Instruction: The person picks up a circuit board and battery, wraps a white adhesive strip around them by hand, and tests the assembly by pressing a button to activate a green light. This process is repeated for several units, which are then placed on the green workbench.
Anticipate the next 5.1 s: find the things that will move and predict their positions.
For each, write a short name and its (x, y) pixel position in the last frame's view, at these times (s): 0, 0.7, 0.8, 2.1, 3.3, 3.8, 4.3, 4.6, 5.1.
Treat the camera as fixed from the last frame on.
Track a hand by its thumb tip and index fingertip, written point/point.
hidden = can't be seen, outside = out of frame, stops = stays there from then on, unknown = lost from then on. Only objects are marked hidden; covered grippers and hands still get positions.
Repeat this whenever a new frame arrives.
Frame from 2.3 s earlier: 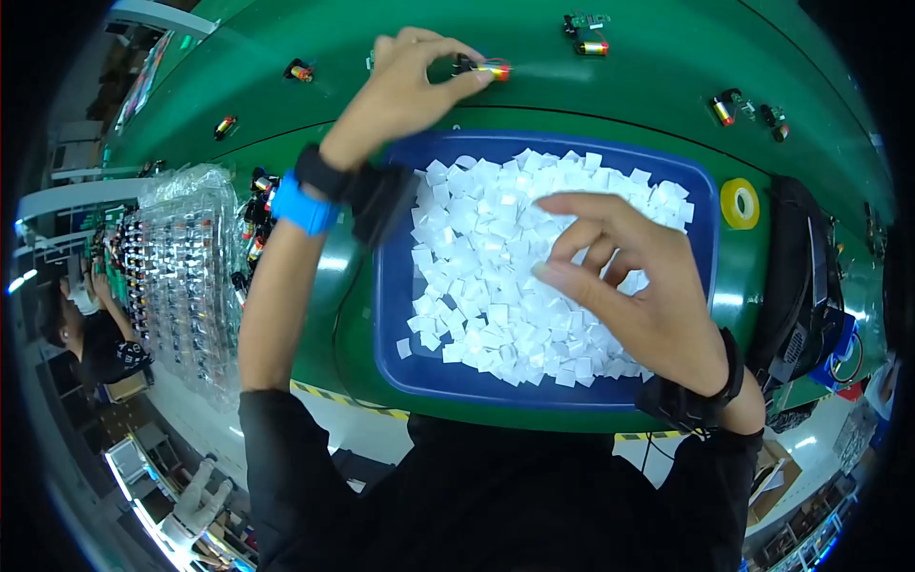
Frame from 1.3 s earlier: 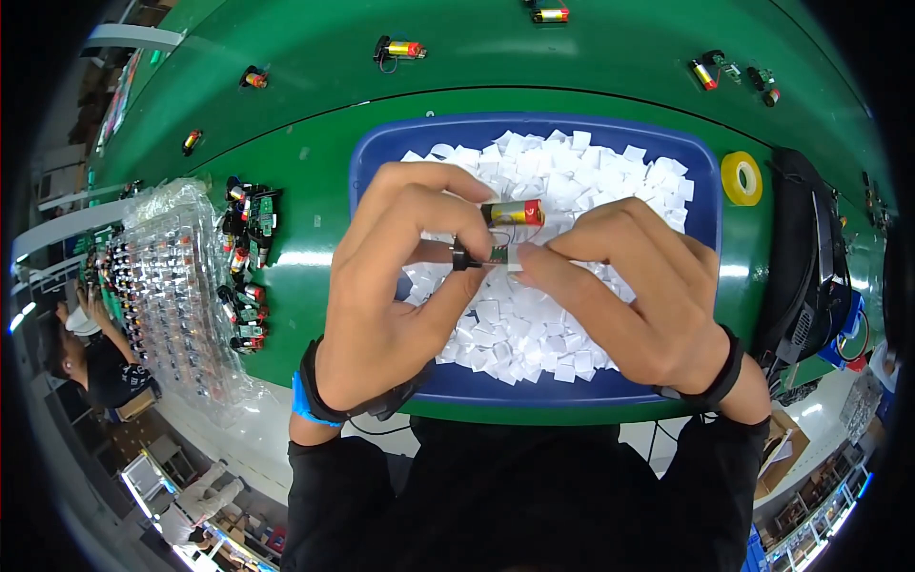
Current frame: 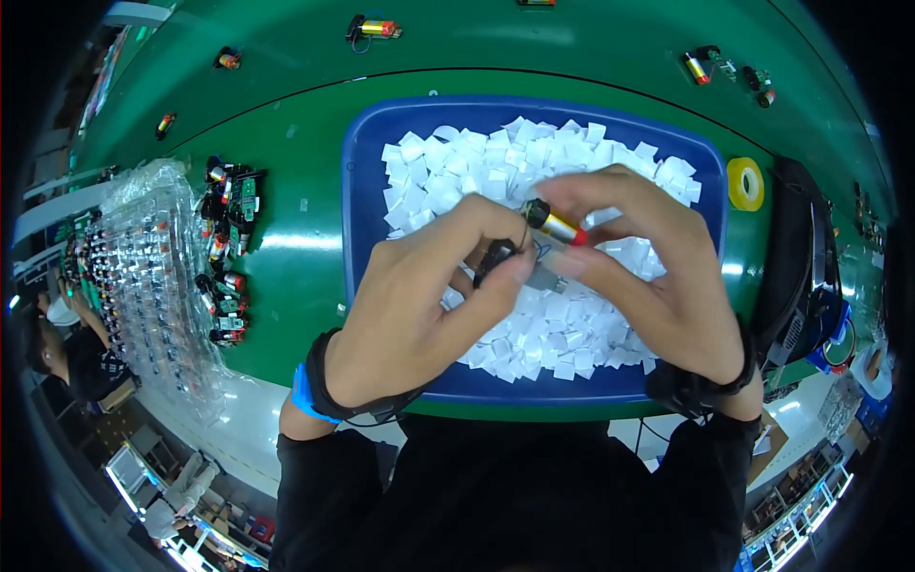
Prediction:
circuit board with battery: (535, 249) (522, 243) (521, 240) (519, 253) outside outside outside outside (342, 4)
circuit board with battery: (536, 3) (536, 3) (536, 3) (536, 3) (536, 3) (536, 3) (536, 3) (542, 7) (717, 158)
left hand: (518, 271)/(514, 244) (479, 224)/(513, 207) (486, 232)/(517, 209) (523, 284)/(526, 212) outside outside outside (436, 6)/outside (454, 109)/(426, 83)
right hand: (568, 256)/(560, 194) (560, 280)/(552, 267) (560, 276)/(553, 261) (555, 289)/(563, 253) unknown

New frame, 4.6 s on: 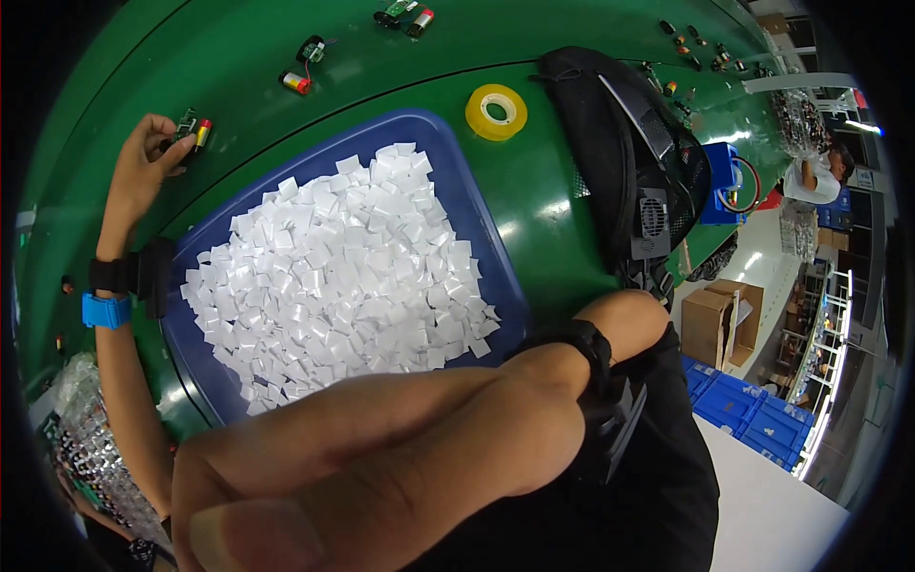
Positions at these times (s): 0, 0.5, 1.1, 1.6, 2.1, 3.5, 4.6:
circuit board with battery: (193, 132) (180, 237) (240, 331) (236, 313) (211, 333) (231, 346) (222, 355)
left hand: (184, 141)/(175, 134) (171, 258)/(148, 253) (251, 352)/(227, 336) (268, 366)/(250, 356) (236, 355)/(245, 333) (262, 352)/(258, 330) (269, 342)/(275, 303)
right hand: (199, 498)/outside (193, 513)/outside (322, 349)/(269, 334) (318, 327)/(286, 315) (301, 329)/(266, 322) (293, 329)/(266, 312) (285, 328)/(270, 329)

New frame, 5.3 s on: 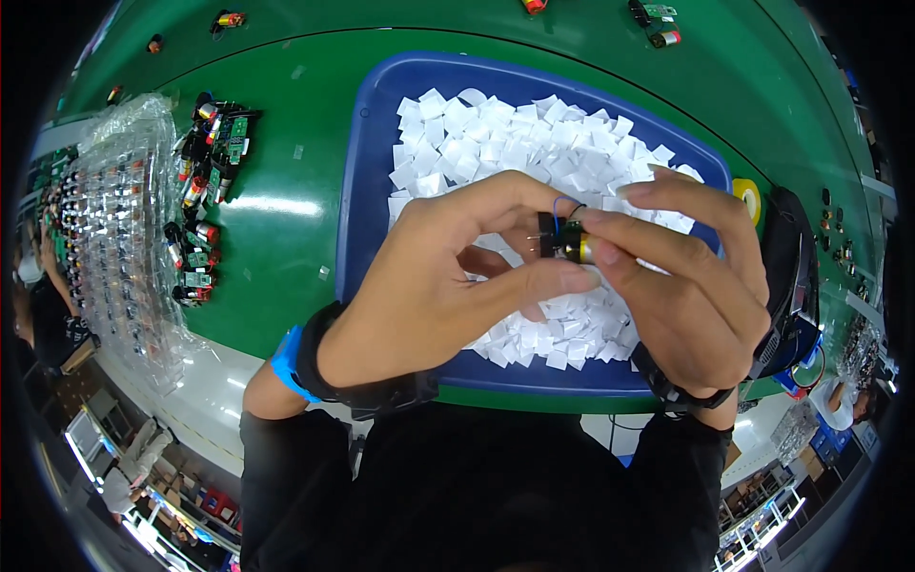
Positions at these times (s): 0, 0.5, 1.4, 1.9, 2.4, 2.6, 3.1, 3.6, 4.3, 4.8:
circuit board with battery: (566, 237) (595, 231) (485, 23) outside outside stops
circuit board with battery: (535, 4) (535, 4) (535, 4) outside (600, 194) (604, 192) (557, 188) (586, 233) (568, 224) (576, 230)
left hand: (560, 278)/(577, 218) (552, 268)/(561, 181) (501, 48)/(478, 20) outside (568, 211)/(595, 171) (561, 232)/(579, 182) (542, 242)/(543, 202) (535, 245)/(543, 222) (543, 221)/(564, 200) (529, 261)/(567, 199)
right hand: (603, 250)/(623, 249) (577, 289)/(602, 237) (623, 251)/(581, 204) (593, 267)/(582, 229) (636, 209)/(658, 176) (624, 250)/(640, 227) (609, 250)/(612, 232) (591, 251)/(596, 191) (596, 270)/(595, 241) (610, 266)/(597, 227)

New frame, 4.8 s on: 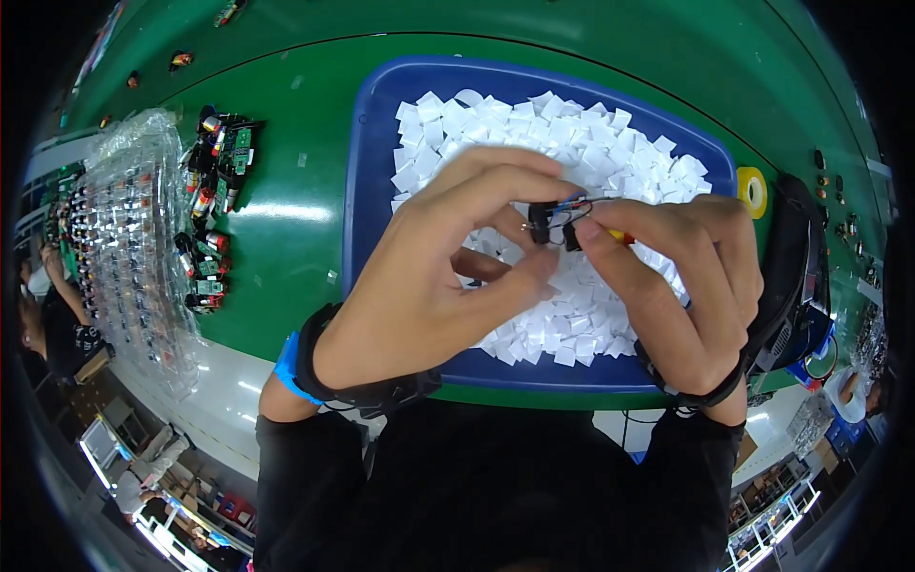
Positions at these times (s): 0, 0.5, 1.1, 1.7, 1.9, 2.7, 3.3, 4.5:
circuit board with battery: (572, 225) (585, 220) (591, 221) outside stops
circuit board with battery: outside outside outside outside outside (586, 172) (555, 183) (558, 238)
left hand: (530, 258)/(565, 194) (549, 257)/(561, 177) (562, 248)/(582, 184) outside outside (543, 204)/(577, 208) (547, 236)/(550, 191) (515, 218)/(533, 212)
right hand: (612, 260)/(595, 221) (585, 294)/(614, 226) (598, 242)/(580, 220) (578, 282)/(575, 216) (582, 273)/(582, 216) (612, 212)/(635, 187) (602, 234)/(611, 190) (589, 265)/(601, 234)

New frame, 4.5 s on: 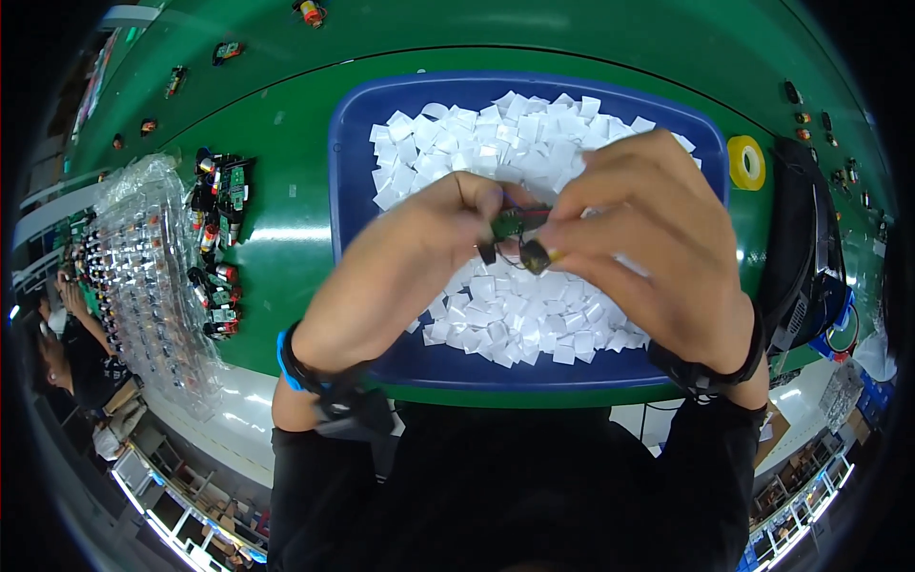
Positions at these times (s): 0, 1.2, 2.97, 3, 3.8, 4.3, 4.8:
circuit board with battery: (520, 237) (517, 209) (279, 36) stops
circuit board with battery: (236, 183) (236, 183) (283, 143) (315, 145) (535, 189) (550, 225) (538, 249)
left hand: (477, 223)/(497, 214) (510, 256)/(512, 172) (311, 173)/(293, 108) (347, 171)/(329, 90) (497, 190)/(487, 139) (490, 226)/(502, 194) (490, 249)/(508, 213)
right hand: (564, 260)/(565, 228) (554, 275)/(573, 219) (552, 277)/(533, 213) (553, 278)/(538, 215) (559, 227)/(546, 166) (569, 239)/(546, 208) (557, 259)/(550, 238)

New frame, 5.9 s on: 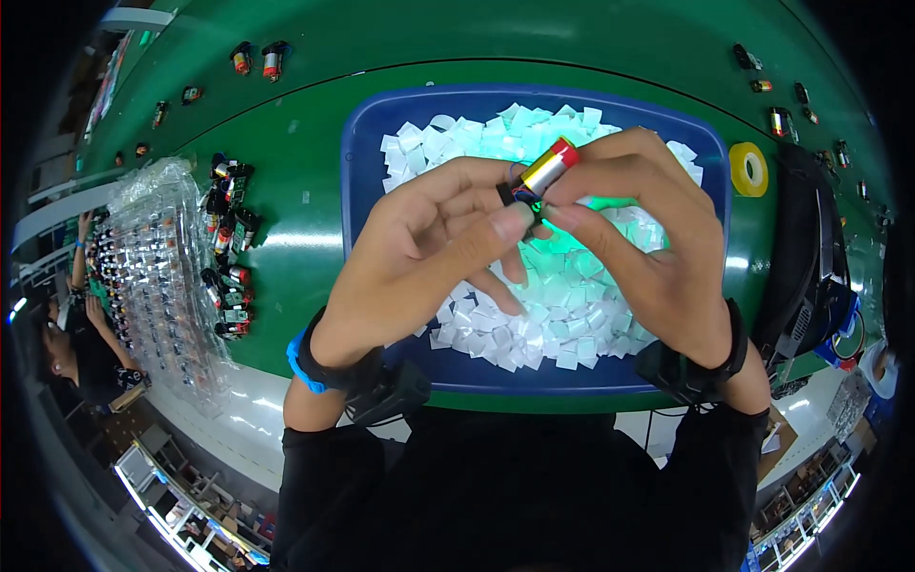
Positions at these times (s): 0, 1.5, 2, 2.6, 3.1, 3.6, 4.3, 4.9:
circuit board with battery: (539, 189) (544, 188) (542, 202) (568, 219) (554, 222) (509, 241) (537, 216) (526, 213)
left hand: (519, 218)/(533, 180) (525, 236)/(512, 160) (530, 247)/(514, 170) (526, 260)/(530, 212) (500, 235)/(509, 214) (468, 170)/(535, 189) (518, 253)/(536, 185) (526, 255)/(519, 165)
right hand: (570, 216)/(566, 194) (571, 204)/(578, 180) (611, 211)/(617, 155) (589, 224)/(595, 176) (572, 225)/(569, 184) (561, 275)/(547, 256) (575, 247)/(560, 229) (565, 267)/(580, 212)

